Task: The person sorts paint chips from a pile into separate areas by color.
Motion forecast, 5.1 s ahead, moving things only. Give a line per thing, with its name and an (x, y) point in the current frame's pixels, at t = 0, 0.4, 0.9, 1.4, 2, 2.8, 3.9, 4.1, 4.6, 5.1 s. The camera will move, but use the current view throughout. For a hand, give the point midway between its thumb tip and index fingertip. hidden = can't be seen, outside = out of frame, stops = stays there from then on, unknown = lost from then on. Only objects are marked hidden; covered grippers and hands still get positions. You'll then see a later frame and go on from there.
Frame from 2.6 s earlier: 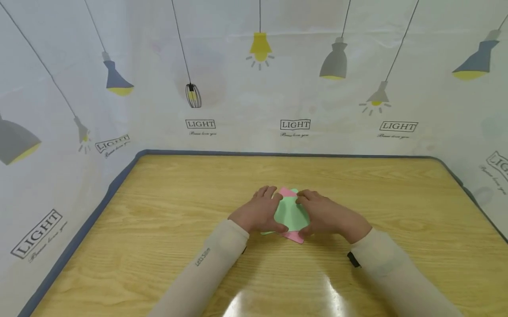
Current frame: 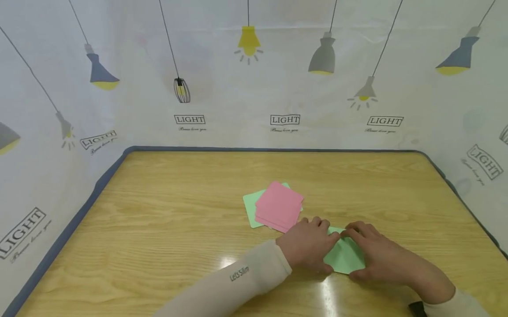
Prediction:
pink paint chip: (280, 205) (280, 205) (280, 205) (280, 205) (283, 204) (279, 206) (262, 213) (247, 220) (219, 236) (212, 242)
left hand: (329, 250) (327, 250) (324, 246) (299, 209) (280, 204) (279, 202) (261, 210) (248, 218) (221, 236) (216, 242)
right hand: (339, 251) (338, 251) (337, 251) (315, 215) (287, 202) (283, 205) (263, 210) (251, 218) (227, 239) (221, 243)

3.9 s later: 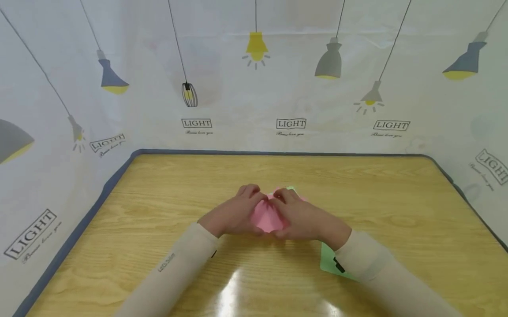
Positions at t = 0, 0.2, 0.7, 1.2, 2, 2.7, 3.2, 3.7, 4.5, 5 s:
pink paint chip: (268, 216) (254, 223) (225, 239) (219, 245) (217, 246) stops
pink paint chip: hidden (289, 209) (289, 209) (289, 209) (289, 209) (288, 211) (285, 210) (287, 213) (287, 212) (271, 213)
left hand: (267, 213) (254, 221) (228, 238) (222, 244) (221, 244) (262, 217) (284, 212) (289, 213) (289, 210) (270, 213)
right hand: (269, 213) (258, 221) (233, 241) (228, 246) (228, 247) (271, 213) (287, 211) (289, 212) (288, 208) (272, 211)

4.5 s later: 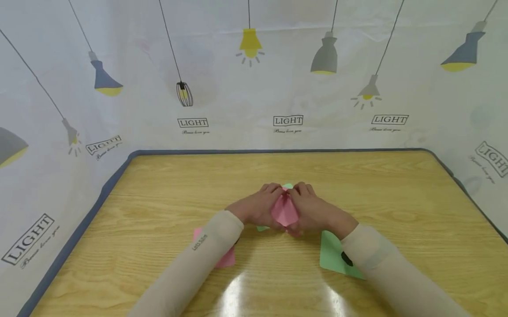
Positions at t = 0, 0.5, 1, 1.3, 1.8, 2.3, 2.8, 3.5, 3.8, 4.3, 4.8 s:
pink paint chip: (285, 210) (268, 212) (247, 222) (232, 232) (217, 241) (216, 243) (215, 243) (215, 247) stops
left hand: (287, 208) (268, 211) (248, 221) (234, 231) (220, 240) (219, 241) (219, 243) (246, 220) (273, 209) (284, 203) (290, 205)
right hand: (286, 206) (270, 209) (251, 220) (236, 230) (222, 240) (223, 242) (223, 242) (263, 206) (285, 195) (288, 205) (287, 207)

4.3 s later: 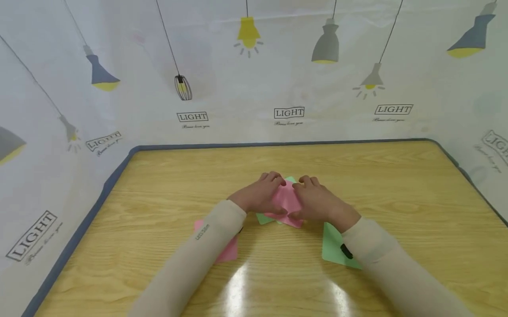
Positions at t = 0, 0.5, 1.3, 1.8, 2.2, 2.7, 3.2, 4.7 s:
pink paint chip: (287, 199) (289, 201) (287, 201) (280, 209) (278, 212) (279, 212) (279, 212) (252, 214)
left hand: (285, 197) (291, 199) (289, 197) (286, 197) (282, 203) (277, 211) (279, 211) (250, 215)
right hand: (290, 199) (289, 200) (291, 201) (284, 209) (280, 210) (280, 212) (282, 211) (259, 214)

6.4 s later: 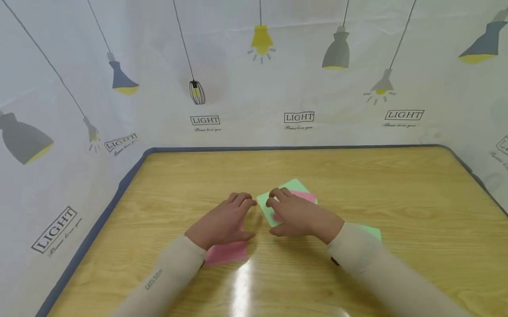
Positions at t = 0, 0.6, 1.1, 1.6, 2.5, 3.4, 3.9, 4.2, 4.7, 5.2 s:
pink paint chip: (294, 208) (297, 208) (299, 209) (299, 208) (294, 206) (250, 219) (231, 233) (229, 236) (228, 238) (227, 241)
left hand: (254, 217) (294, 207) (297, 204) (298, 206) (292, 204) (249, 220) (234, 231) (233, 234) (240, 230) (260, 206)
right hand: (269, 215) (298, 206) (301, 207) (299, 206) (294, 205) (253, 219) (237, 231) (235, 233) (237, 234) (273, 207)

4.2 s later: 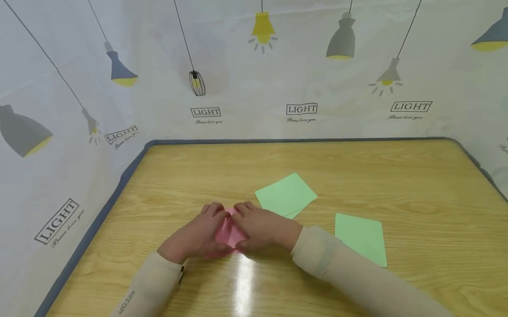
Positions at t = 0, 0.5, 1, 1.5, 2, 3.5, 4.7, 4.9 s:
left hand: (233, 228) (240, 224) (260, 200) (277, 193) (277, 194) (277, 194) (281, 195) (283, 194)
right hand: (236, 227) (237, 228) (273, 201) (278, 200) (279, 199) (283, 196) stops

